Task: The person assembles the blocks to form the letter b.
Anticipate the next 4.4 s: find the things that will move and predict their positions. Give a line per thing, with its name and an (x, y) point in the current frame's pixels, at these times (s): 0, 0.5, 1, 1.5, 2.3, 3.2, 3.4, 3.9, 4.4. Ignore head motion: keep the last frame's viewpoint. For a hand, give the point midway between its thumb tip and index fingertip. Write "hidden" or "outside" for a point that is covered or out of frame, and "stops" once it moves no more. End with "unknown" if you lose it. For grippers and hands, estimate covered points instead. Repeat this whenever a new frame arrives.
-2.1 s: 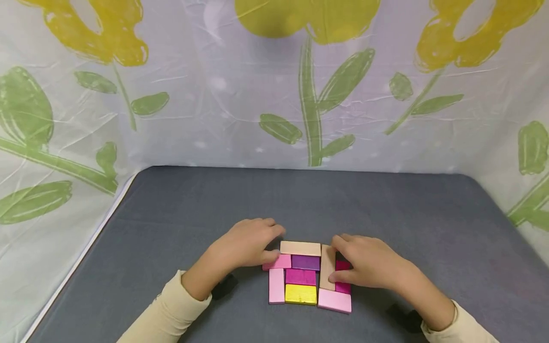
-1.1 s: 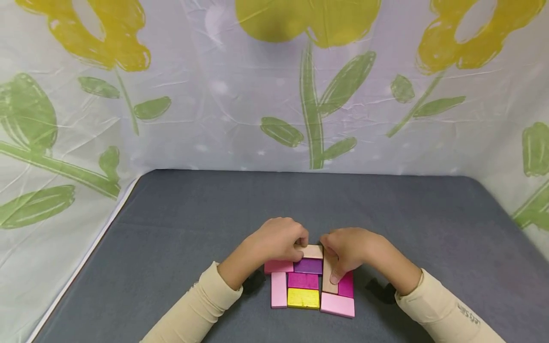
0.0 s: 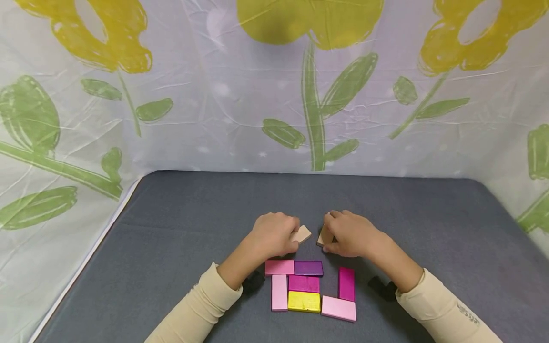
pale wooden block: (299, 235) (297, 231) (294, 231) (292, 225) (293, 213) stops
tan wooden block: (324, 235) (323, 226) (315, 204) (305, 195) (294, 186) stops
left hand: (288, 239) (288, 235) (283, 245) (289, 229) (289, 215) (290, 212) (290, 212) (288, 211) (281, 271)
right hand: (323, 237) (321, 229) (313, 216) (303, 204) (292, 193) (286, 188) (286, 188) (294, 224) (300, 274)

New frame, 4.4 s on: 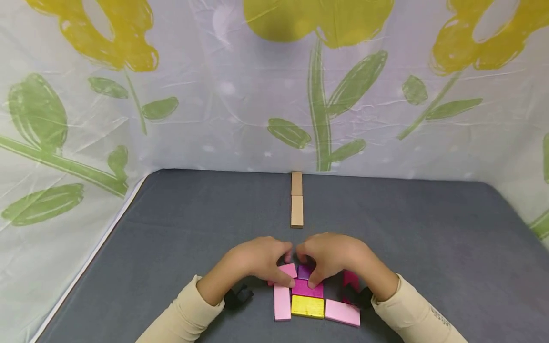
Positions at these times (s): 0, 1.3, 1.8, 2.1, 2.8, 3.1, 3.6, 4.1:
bright pink block: (286, 272) (291, 275) (294, 278) (297, 271) (297, 267) stops
purple block: (306, 271) (309, 250) (299, 240) stops
right hand: (304, 276) (302, 256) (296, 247) (296, 244) (297, 241) (300, 244) stops

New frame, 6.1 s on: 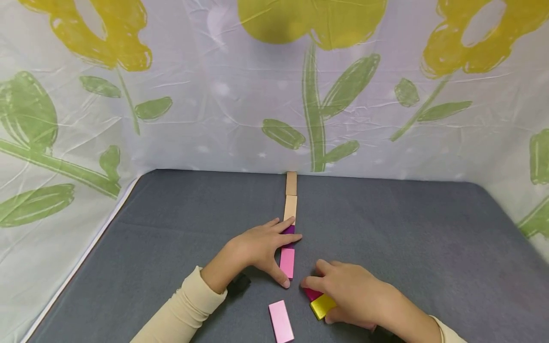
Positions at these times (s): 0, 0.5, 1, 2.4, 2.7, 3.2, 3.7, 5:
magenta block: (311, 293) (310, 287) (318, 257) (307, 218) (305, 219) (306, 222) stops
right hand: (307, 304) (302, 289) (309, 261) (301, 218) (299, 220) (299, 224) (297, 226) (318, 298)

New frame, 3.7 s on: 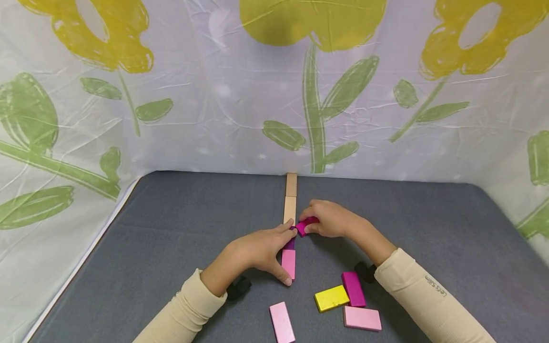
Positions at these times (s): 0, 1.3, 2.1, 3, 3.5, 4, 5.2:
yellow block: (331, 298) (328, 296) (334, 240) (334, 223) stops
right hand: (298, 227) (320, 299) (331, 242) (332, 225) (329, 225) (331, 225) (349, 282)

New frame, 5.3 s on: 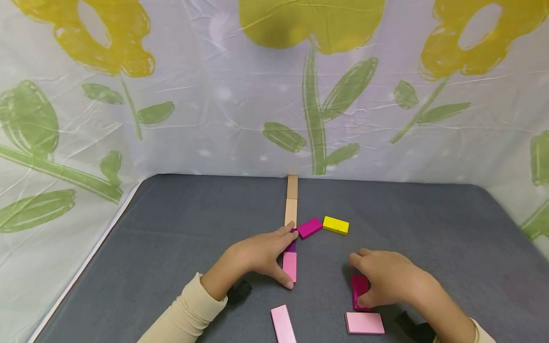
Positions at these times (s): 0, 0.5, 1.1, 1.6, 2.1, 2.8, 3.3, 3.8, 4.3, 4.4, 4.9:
magenta block: (360, 291) (360, 289) (356, 288) (357, 262) (359, 247) (359, 245) (358, 244) stops
right hand: (353, 288) (353, 290) (348, 294) (348, 267) (349, 249) (349, 248) (347, 247) (345, 245) (345, 247) (345, 247) (337, 298)

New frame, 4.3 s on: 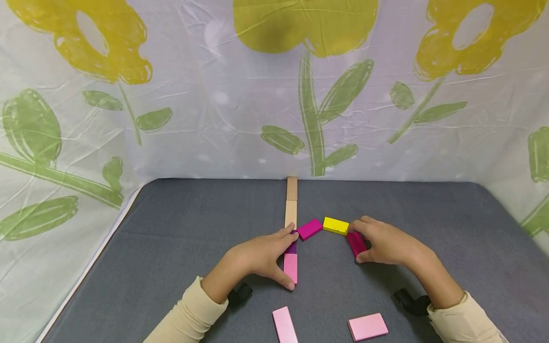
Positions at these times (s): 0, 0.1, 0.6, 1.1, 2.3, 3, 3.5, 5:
light pink block: (285, 326) (285, 326) (285, 326) (290, 337) (311, 289) (316, 286) (313, 285) (312, 283)
light pink block: (367, 327) (367, 327) (367, 327) (358, 330) (343, 282) (344, 278) stops
right hand: (346, 248) (345, 248) (338, 300) (350, 331) (342, 282) (337, 278) (333, 282) (345, 250)

